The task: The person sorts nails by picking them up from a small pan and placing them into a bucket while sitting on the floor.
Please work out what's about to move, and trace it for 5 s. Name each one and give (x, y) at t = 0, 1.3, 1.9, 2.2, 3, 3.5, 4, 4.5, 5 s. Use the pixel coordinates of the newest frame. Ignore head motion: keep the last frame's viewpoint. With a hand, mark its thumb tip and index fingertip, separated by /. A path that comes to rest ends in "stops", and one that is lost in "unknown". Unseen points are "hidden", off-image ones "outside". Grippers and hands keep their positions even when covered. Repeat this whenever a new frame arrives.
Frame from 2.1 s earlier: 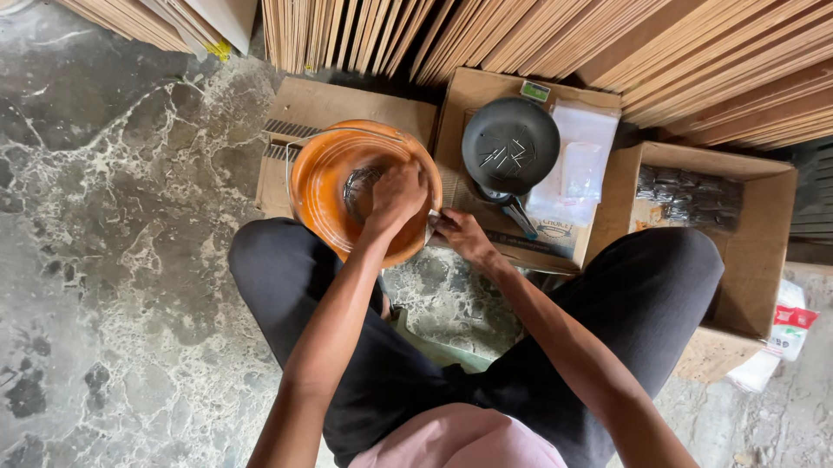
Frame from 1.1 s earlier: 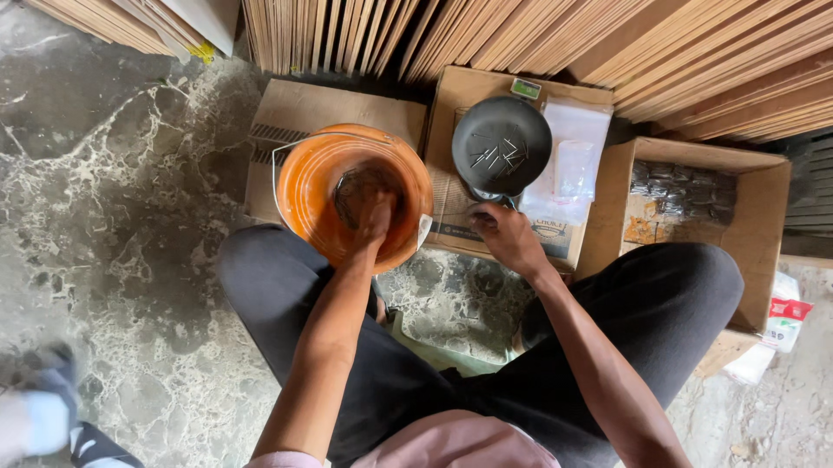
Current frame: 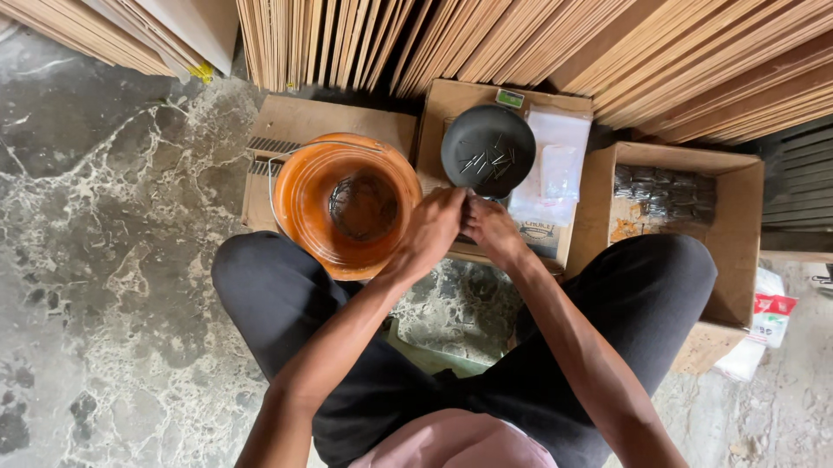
small bunch of nails: hidden hidden (373, 173) (460, 200) (485, 177) hidden hidden hidden hidden
small bunch of nails: hidden hidden hidden hidden hidden hidden hidden (368, 192) (448, 186)
left hand: (458, 205)/(465, 202) (382, 200)/(379, 202) (381, 189)/(373, 173) (459, 211)/(461, 206) (419, 180)/(416, 184) (394, 201)/(392, 197) (382, 202)/(388, 209) (377, 207)/(381, 215) (452, 193)/(446, 186)
right hand: (470, 196)/(457, 207) (469, 198)/(465, 189) (467, 204)/(463, 193) (463, 192)/(459, 197) (501, 179)/(489, 173) (479, 190)/(472, 184) (475, 194)/(467, 188) (472, 198)/(464, 191) (464, 200)/(460, 184)

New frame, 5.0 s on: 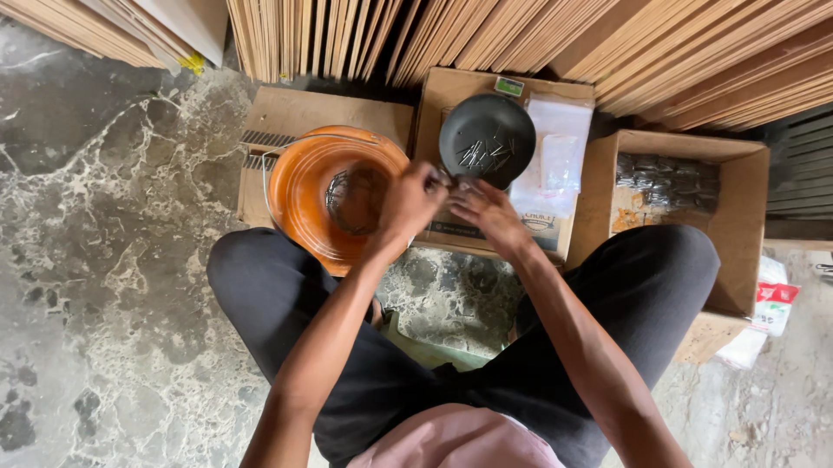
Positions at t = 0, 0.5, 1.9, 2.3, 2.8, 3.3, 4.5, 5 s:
small bunch of nails: (445, 181) (482, 175) hidden hidden hidden hidden hidden hidden
small bunch of nails: hidden hidden (355, 191) (414, 164) (463, 182) hidden hidden hidden
small bunch of nails: hidden hidden hidden hidden hidden hidden (365, 175) (473, 188)
left hand: (449, 188)/(443, 181) (390, 169)/(388, 166) (370, 213)/(368, 213) (420, 169)/(419, 166) (450, 175)/(447, 173) (375, 212)/(371, 208) (376, 175)/(369, 170) (470, 194)/(466, 190)
right hand: (461, 196)/(457, 178) (488, 178)/(482, 172) (472, 186)/(464, 181) (467, 189)/(461, 180) (489, 171)/(470, 174) (478, 178)/(471, 176) (476, 182)/(465, 181) (480, 188)/(470, 187)

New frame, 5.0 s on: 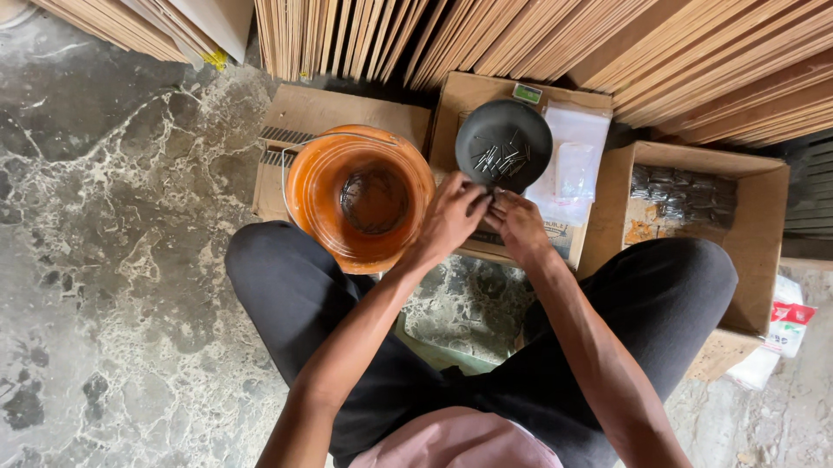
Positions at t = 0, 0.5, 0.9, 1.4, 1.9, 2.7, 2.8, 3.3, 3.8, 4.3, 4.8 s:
small bunch of nails: hidden hidden hidden hidden (372, 192) (499, 199) (495, 200) (500, 180) hidden hidden hidden
left hand: (486, 199)/(483, 195) (386, 218)/(382, 216) (385, 206)/(385, 208) (382, 209)/(389, 219) (384, 211)/(378, 199) (495, 214)/(499, 208) (492, 216)/(494, 203) (374, 214)/(375, 215) (374, 209)/(381, 220) (374, 215)/(377, 226) (377, 216)/(378, 223)
right hand: (497, 194)/(487, 192) (501, 186)/(493, 182) (497, 189)/(489, 182) (493, 190)/(485, 184) (490, 189)/(482, 185) (505, 196)/(493, 197) (504, 193)/(494, 194) (512, 184)/(504, 176) (503, 190)/(495, 179) (498, 192)/(491, 182) (496, 193)/(490, 184)

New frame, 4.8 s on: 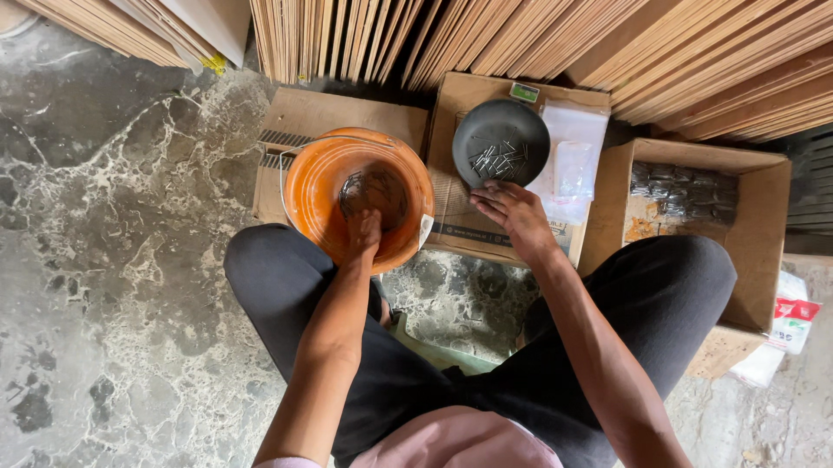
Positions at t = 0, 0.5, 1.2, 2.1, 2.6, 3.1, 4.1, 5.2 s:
small bunch of nails: hidden (369, 168) (502, 174) hidden hidden hidden hidden hidden
small bunch of nails: hidden hidden hidden hidden (368, 191) (483, 194) hidden hidden
left hand: (375, 216)/(377, 222) (378, 183)/(370, 161) (415, 155)/(414, 150) (381, 225)/(381, 224) (383, 213)/(372, 196) (469, 215)/(481, 197) (373, 212)/(371, 195) (380, 207)/(376, 202)
right hand: (490, 191)/(484, 182) (490, 194)/(484, 184) (513, 176)/(505, 170) (493, 192)/(490, 178) (492, 194)/(485, 180) (484, 192)/(477, 186) (487, 195)/(485, 177) (480, 202)/(472, 190)

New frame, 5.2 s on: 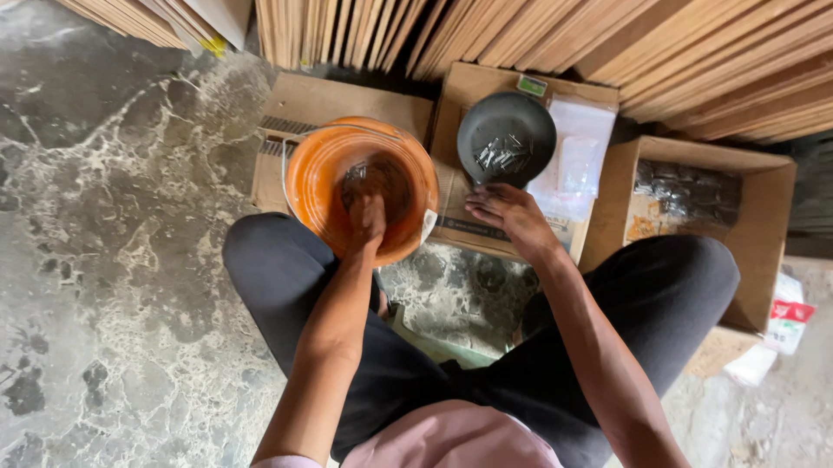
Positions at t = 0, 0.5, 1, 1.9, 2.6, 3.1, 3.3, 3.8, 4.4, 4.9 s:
small bunch of nails: hidden (435, 171) (493, 180) hidden hidden hidden hidden hidden hidden hidden
small bunch of nails: hidden hidden hidden hidden hidden hidden hidden hidden (361, 179) (483, 193)
left hand: (381, 202)/(378, 197) (438, 169)/(442, 163) (385, 161)/(384, 159) (367, 210)/(372, 213) (376, 212)/(373, 217) (378, 216)/(374, 215) (375, 213)/(376, 223) (372, 208)/(373, 214) (373, 196)/(368, 185) (471, 199)/(473, 196)
right hand: (484, 201)/(476, 188) (478, 205)/(475, 183) (495, 188)/(493, 175) (483, 202)/(480, 184) (481, 206)/(477, 192) (482, 205)/(475, 192) (482, 205)/(477, 192) (481, 204)/(473, 193) (479, 203)/(472, 192) (490, 184)/(474, 190)

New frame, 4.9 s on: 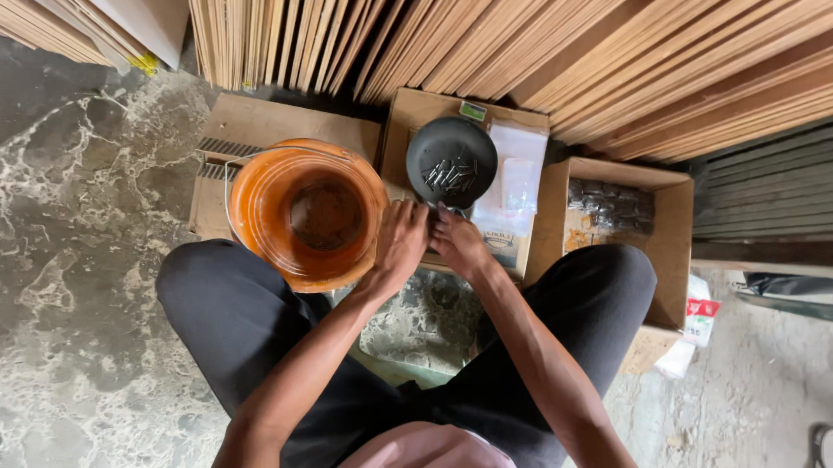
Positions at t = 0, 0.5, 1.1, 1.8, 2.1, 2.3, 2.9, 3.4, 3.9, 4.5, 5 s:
small bunch of nails: (432, 212) (443, 197) hidden hidden hidden hidden hidden hidden hidden hidden hidden
small bunch of nails: hidden hidden hidden (358, 187) (430, 203) (440, 194) hidden hidden hidden hidden hidden
small bunch of nails: hidden hidden hidden hidden hidden hidden hidden (318, 204) (428, 209) (444, 197) hidden
left hand: (421, 218)/(423, 216) (354, 193)/(338, 186) (333, 237)/(335, 239) (363, 195)/(362, 188) (426, 209)/(422, 197) (360, 180)/(356, 175) (330, 241)/(331, 242) (326, 227)/(329, 230) (418, 226)/(426, 217) (365, 184)/(364, 187) (329, 241)/(332, 240)
right hand: (439, 203)/(423, 209) (454, 199)/(448, 193) (443, 211)/(438, 199) (430, 213)/(425, 207) (443, 195)/(428, 201) (457, 191)/(441, 194) (441, 202)/(435, 195) (439, 209)/(429, 198) (430, 209)/(425, 202) (445, 197)/(448, 192) (442, 206)/(446, 190)

